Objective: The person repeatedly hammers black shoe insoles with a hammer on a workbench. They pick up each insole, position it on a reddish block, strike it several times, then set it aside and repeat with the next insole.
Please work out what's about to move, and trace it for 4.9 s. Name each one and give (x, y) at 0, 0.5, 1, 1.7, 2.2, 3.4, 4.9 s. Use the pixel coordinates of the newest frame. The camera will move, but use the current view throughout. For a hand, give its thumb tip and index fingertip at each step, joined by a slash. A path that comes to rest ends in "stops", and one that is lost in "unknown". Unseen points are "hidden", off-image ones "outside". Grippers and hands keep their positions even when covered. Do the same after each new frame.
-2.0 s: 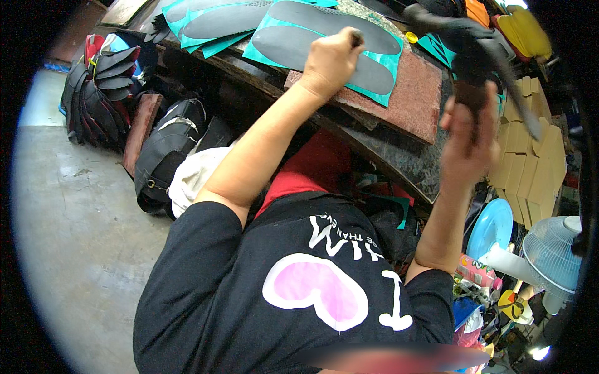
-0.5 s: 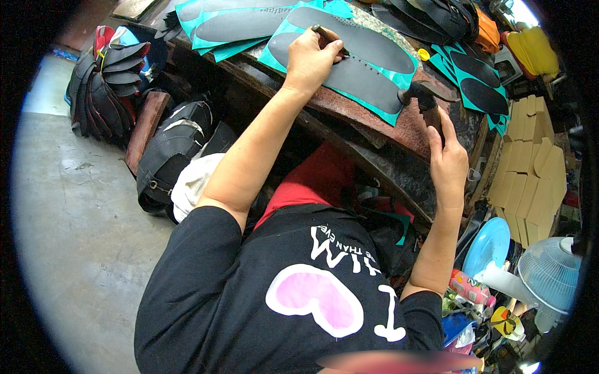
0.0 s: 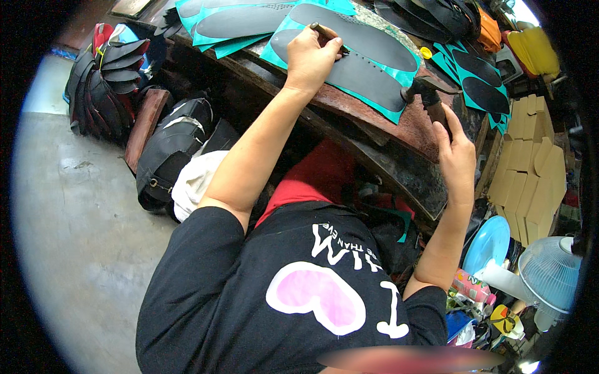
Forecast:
claw hammer with wooden handle: (434, 109) (481, 68) (487, 74) (429, 80) (461, 89) (446, 82) (444, 88)
metal hole punch: (330, 38) (355, 37) (352, 37) (376, 50) (382, 53) (339, 37) (354, 43)
left hand: (340, 39)/(337, 38) (359, 45)/(353, 40) (361, 44)/(356, 37) (373, 54)/(366, 47) (381, 59)/(375, 51) (349, 41)/(344, 37) (367, 47)/(363, 41)
right hand: (437, 121)/(443, 104) (458, 83)/(475, 56) (465, 91)/(480, 66) (433, 92)/(446, 66) (454, 104)/(469, 79) (447, 99)/(458, 77) (444, 99)/(456, 80)

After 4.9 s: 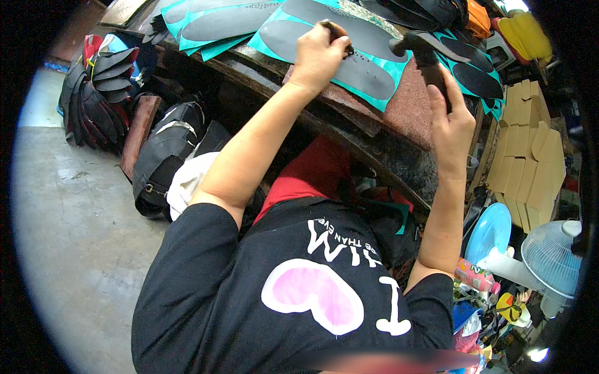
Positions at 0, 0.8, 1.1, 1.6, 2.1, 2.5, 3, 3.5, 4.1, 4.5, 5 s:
claw hammer with wooden handle: (431, 74) (436, 82) (475, 66) (475, 67) (471, 76) (431, 85) (457, 67) (486, 75) (435, 80) (420, 83) (458, 126)
metal hole punch: (338, 36) (327, 33) (338, 33) (337, 34) (341, 36) (316, 25) (347, 34) (340, 35) (330, 35) (333, 37) (279, 20)
teal sheet with two black insoles: (332, 51) (332, 51) (332, 51) (332, 51) (332, 51) (332, 51) (332, 51) (332, 51) (332, 51) (332, 51) (349, 55)
left hand: (352, 39)/(347, 33) (337, 35)/(333, 34) (349, 41)/(341, 34) (348, 40)/(342, 33) (351, 42)/(346, 38) (334, 28)/(331, 27) (351, 42)/(345, 35) (352, 44)/(346, 37) (340, 38)/(335, 35) (343, 37)/(337, 33) (289, 22)/(287, 21)
right hand: (432, 85)/(443, 65) (437, 95)/(445, 76) (452, 81)/(469, 56) (459, 85)/(473, 59) (459, 96)/(474, 71) (429, 97)/(438, 78) (433, 82)/(450, 54) (464, 94)/(480, 67) (439, 93)/(448, 70) (424, 97)/(435, 75) (450, 134)/(462, 117)

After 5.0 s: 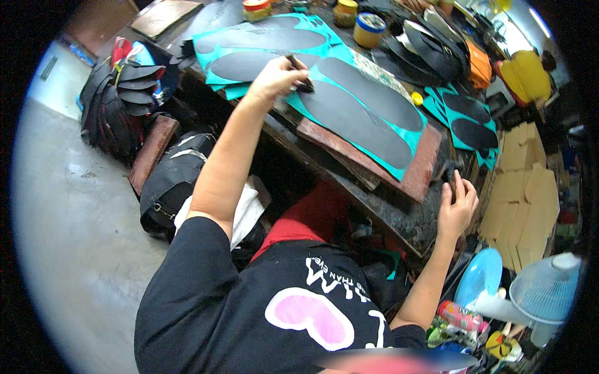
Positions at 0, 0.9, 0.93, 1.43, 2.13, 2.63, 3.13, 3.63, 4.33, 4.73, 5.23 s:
claw hammer with wooden handle: (451, 180) (458, 198) (458, 198) (458, 198) (458, 198) (458, 198) (458, 198) (458, 198) (458, 198) (458, 198) (462, 183)
metal hole punch: (299, 71) (288, 47) (289, 43) (350, 84) (310, 61) (314, 106) (312, 116) (325, 86) (334, 84) (345, 83) (354, 72)
teal sheet with two black insoles: (358, 112) (272, 54) (272, 51) stops
teal sheet with two black insoles: (470, 120) (470, 120) (470, 120) (469, 121) (447, 101) (374, 145) (372, 167) (366, 137) (368, 141) (373, 147) (375, 151)
left hand: (308, 74)/(306, 73) (291, 48)/(292, 46) (292, 42)/(293, 40) (356, 86)/(355, 81) (322, 59)/(318, 58) (322, 103)/(322, 102) (318, 116)/(318, 113) (333, 86)/(330, 83) (342, 82)/(338, 79) (355, 82)/(352, 79) (365, 76)/(363, 74)
right hand: (443, 186)/(456, 170) (385, 185)/(398, 156) (385, 186)/(397, 156) (475, 155)/(474, 124) (457, 155)/(456, 141) (414, 159)/(429, 143) (438, 180)/(462, 158) (417, 145)/(430, 129) (419, 158)/(431, 145) (424, 146)/(435, 135) (458, 189)/(469, 185)

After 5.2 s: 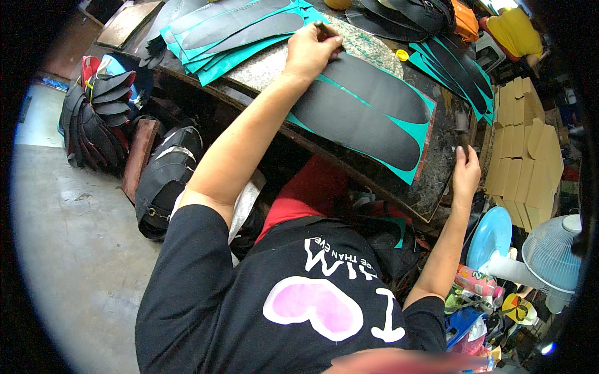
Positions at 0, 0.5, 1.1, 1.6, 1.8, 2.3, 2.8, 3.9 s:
claw hammer with wooden handle: (462, 140) (455, 60) (442, 80) (442, 80) (474, 69) (458, 80) (454, 84) (436, 106)
metal hole punch: (328, 36) (337, 39) (340, 40) (340, 40) (345, 41) (350, 41) (357, 46) (365, 41)
left hand: (341, 38)/(338, 36) (346, 43)/(340, 38) (349, 45)/(344, 41) (350, 40)/(349, 39) (355, 44)/(351, 42) (360, 45)/(358, 44) (368, 48)/(365, 46) (377, 44)/(377, 43)
right hand: (459, 147)/(469, 142) (448, 78)/(457, 53) (441, 88)/(446, 72) (439, 87)/(443, 74) (470, 84)/(475, 62) (456, 92)/(463, 75) (453, 93)/(459, 77) (435, 112)/(442, 101)

